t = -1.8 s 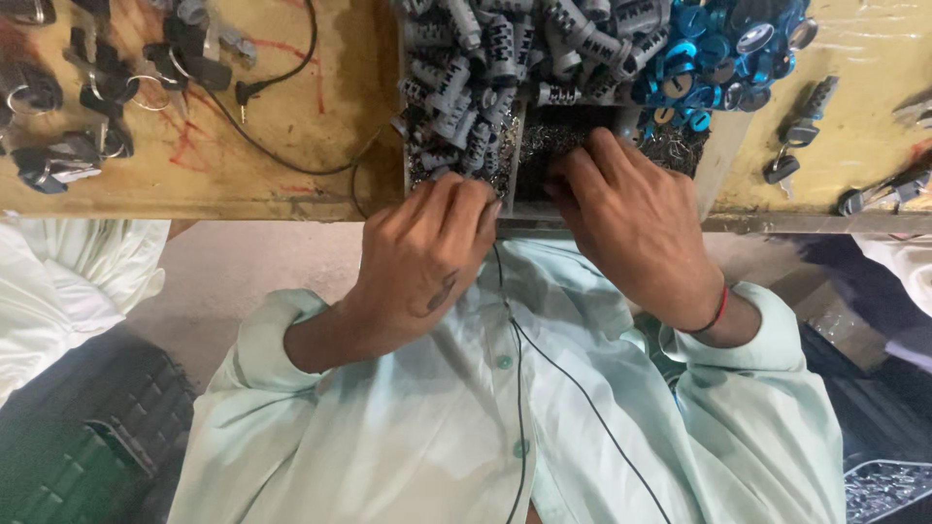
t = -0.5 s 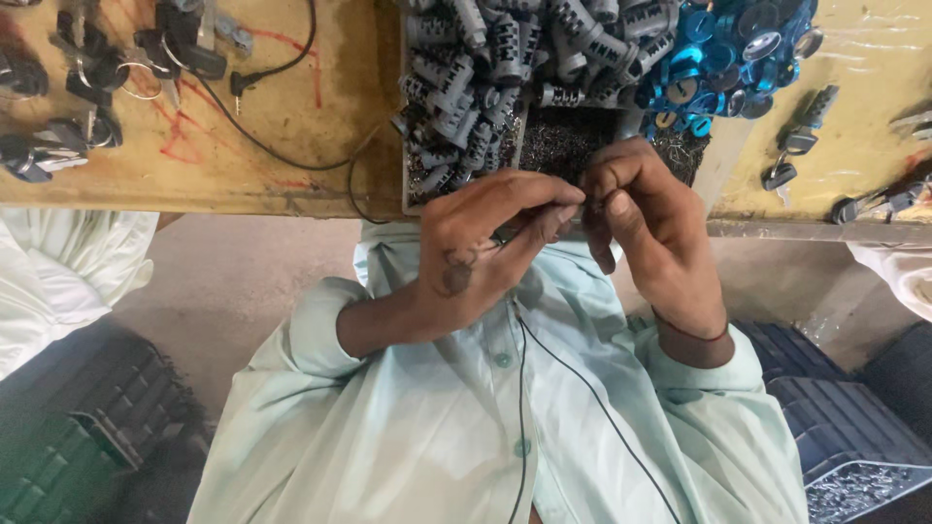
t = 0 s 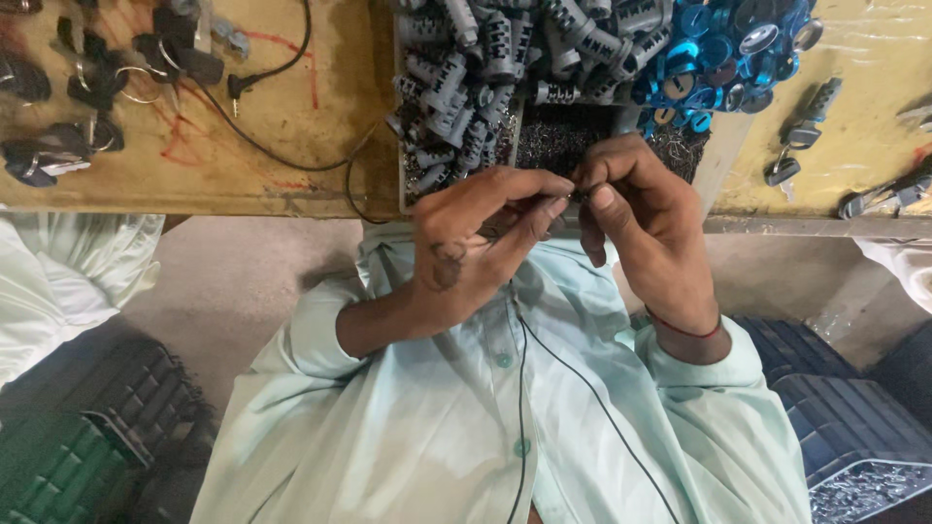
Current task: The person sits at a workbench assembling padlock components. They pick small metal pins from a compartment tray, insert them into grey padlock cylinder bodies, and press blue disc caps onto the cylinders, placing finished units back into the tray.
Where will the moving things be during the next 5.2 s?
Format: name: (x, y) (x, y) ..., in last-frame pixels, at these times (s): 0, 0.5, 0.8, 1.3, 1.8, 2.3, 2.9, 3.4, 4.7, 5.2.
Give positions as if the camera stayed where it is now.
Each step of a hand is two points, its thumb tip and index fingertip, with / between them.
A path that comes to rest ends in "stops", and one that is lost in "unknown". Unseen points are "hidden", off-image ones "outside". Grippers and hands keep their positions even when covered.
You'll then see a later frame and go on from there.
small metal lock piece: (574, 194) (576, 201) (573, 204) (567, 209) (567, 221) (570, 224) (575, 234) (567, 254) (535, 302) (530, 281)
left hand: (552, 203)/(558, 180) (559, 207)/(565, 182) (549, 211)/(565, 191) (553, 210)/(557, 181) (554, 225)/(559, 208) (558, 229)/(560, 212) (564, 239)/(566, 222) (550, 254)/(561, 242) (522, 309)/(527, 299) (518, 279)/(528, 273)
right hand: (599, 189)/(589, 190) (594, 193)/(574, 200) (589, 201)/(574, 208) (581, 217)/(588, 203) (579, 221)/(585, 184) (661, 189)/(676, 176) (667, 198)/(679, 189) (573, 273)/(586, 261) (546, 194)/(551, 170) (555, 249)/(572, 212)

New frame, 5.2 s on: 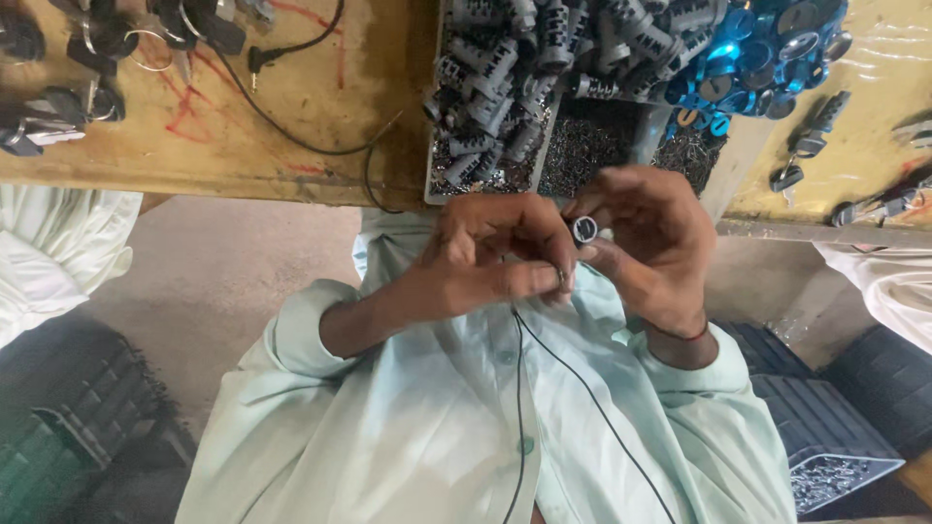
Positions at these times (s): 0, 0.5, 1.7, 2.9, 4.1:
grey lock cylinder: (584, 230) (596, 238) (608, 241) (603, 282) (614, 264)
blue disc cap: hidden hidden (701, 205) (607, 287) (623, 265)
left hand: (552, 274)/(559, 269) (574, 248)/(566, 242) (591, 262)/(610, 247) (601, 291)/(647, 264) (597, 262)/(614, 247)
right hand: (582, 246)/(602, 210) (613, 218)/(609, 217) (694, 196)/(700, 174) (618, 282)/(637, 226) (648, 269)/(717, 274)

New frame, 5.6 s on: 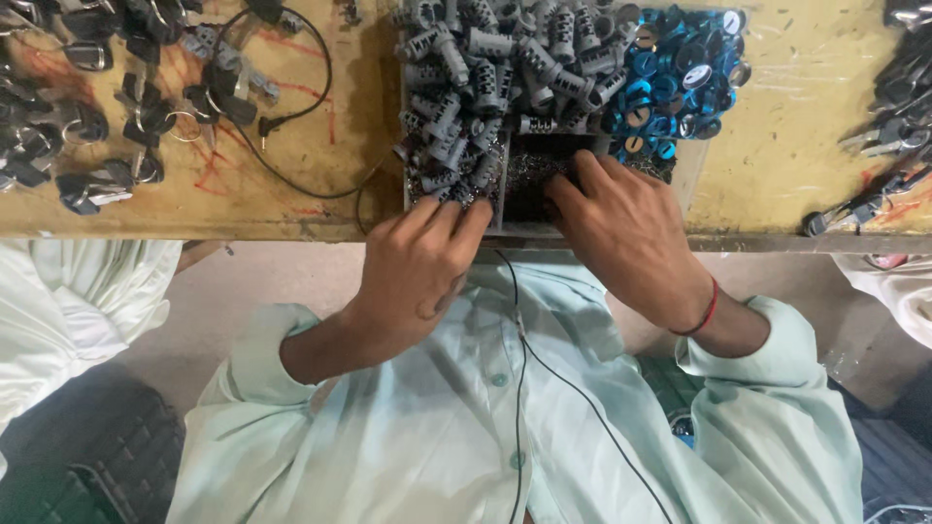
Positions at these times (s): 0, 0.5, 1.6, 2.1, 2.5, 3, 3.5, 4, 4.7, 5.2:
small metal lock piece: hidden hidden (554, 224) (549, 239) (552, 229) (548, 234) (550, 235) (556, 246) stops
left hand: (452, 249)/(475, 215) (500, 233)/(498, 218) (541, 231)/(548, 209) (539, 244)/(541, 226) (543, 237)/(548, 223) (540, 240)/(541, 224) (541, 241)/(543, 226) (548, 249)/(549, 233) stops
right hand: (562, 214)/(569, 202) (564, 205)/(573, 202) (561, 221)/(576, 219) (565, 231)/(566, 215) (595, 202)/(597, 189) (628, 218)/(638, 200) (648, 203)/(658, 197) (642, 216)/(651, 201) (566, 247)/(580, 231) (572, 255)/(578, 243)

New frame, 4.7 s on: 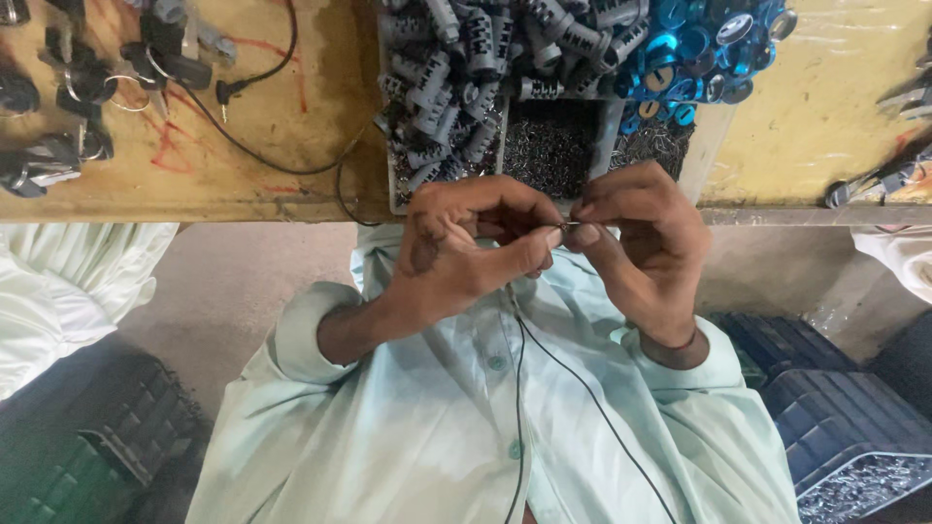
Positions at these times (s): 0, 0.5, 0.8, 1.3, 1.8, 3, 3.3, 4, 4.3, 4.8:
grey lock cylinder: hidden hidden hidden hidden hidden (572, 238) (562, 242) (572, 255) (572, 268) (571, 263)
small metal lock piece: (565, 226) (567, 230) (559, 226) (546, 260) (532, 294) hidden hidden hidden hidden hidden
left hand: (550, 234)/(553, 217) (549, 237)/(558, 218) (544, 236)/(549, 216) (530, 280)/(534, 263) (518, 297)/(520, 285) (550, 252)/(537, 248) (546, 256)/(532, 252) (555, 280)/(567, 257) (557, 274)/(541, 287) (555, 287)/(554, 273)
right hand: (573, 226)/(589, 210) (579, 236)/(586, 222) (572, 230)/(583, 217) (552, 271)/(549, 269) (526, 178)/(491, 142) (580, 220)/(574, 207) (576, 249)/(569, 232) (589, 278)/(608, 239) (600, 285)/(595, 263) (607, 274)/(587, 261)

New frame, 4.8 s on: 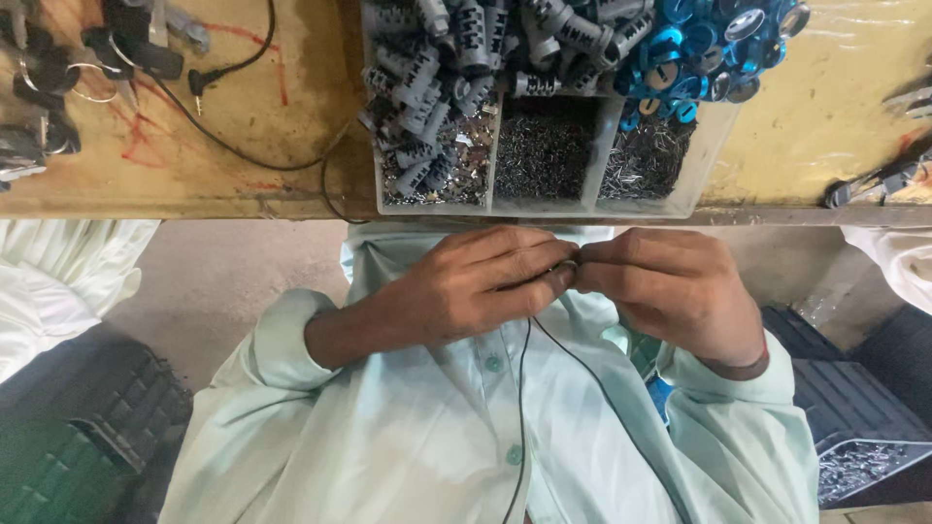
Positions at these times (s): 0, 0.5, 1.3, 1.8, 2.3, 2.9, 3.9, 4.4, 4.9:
grey lock cylinder: (566, 266) (562, 235) (582, 242) (568, 263) (567, 249) (569, 248) (572, 255) (668, 186) (796, 93)
blue disc cap: hidden hidden (597, 252) (574, 264) (580, 251) (580, 248) (580, 256) (676, 192) (804, 107)
black-headed keys on a ring: hidden hidden hidden hidden hidden (862, 71) (643, 253) (590, 272) (815, 131)
left hand: (549, 291)/(549, 278) (532, 256)/(560, 240) (568, 257)/(564, 253) (573, 277)/(597, 246) (570, 266)/(595, 239) (569, 261)/(596, 232) (555, 258)/(584, 231) (565, 283)/(582, 251) (458, 205)/(457, 176)
right hand: (603, 277)/(583, 265) (633, 168)/(647, 151) (624, 252)/(622, 237) (578, 262)/(599, 216) unknown

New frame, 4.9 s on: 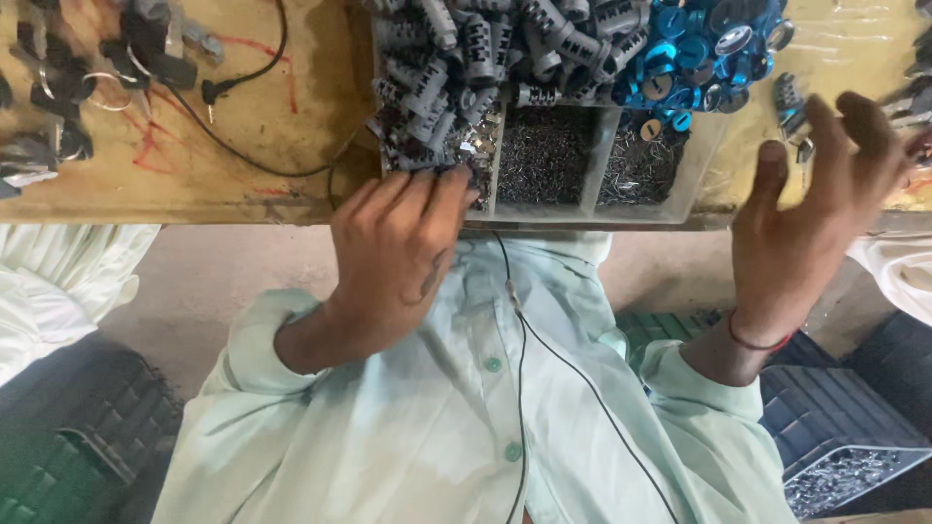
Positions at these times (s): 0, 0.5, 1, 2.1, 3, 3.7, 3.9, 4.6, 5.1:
small metal lock piece: hidden hidden hidden (551, 231) (556, 243) (564, 260) (560, 262) (514, 297) (494, 264)
left hand: (461, 208)/(461, 181) (465, 220)/(464, 207) (498, 218)/(503, 201) (535, 239)/(542, 219) (544, 251)/(548, 236) (548, 262)/(551, 248) (545, 268)/(549, 250) (502, 302)/(508, 295) (480, 273)/(485, 263)
right hand: (762, 144)/(788, 106) (533, 196)/(541, 178) (552, 187)/(560, 177) (567, 229)/(570, 193) (636, 189)/(643, 172) (566, 271)/(579, 257) (560, 268)/(579, 254) (527, 260)/(532, 235) (497, 212)/(510, 192)

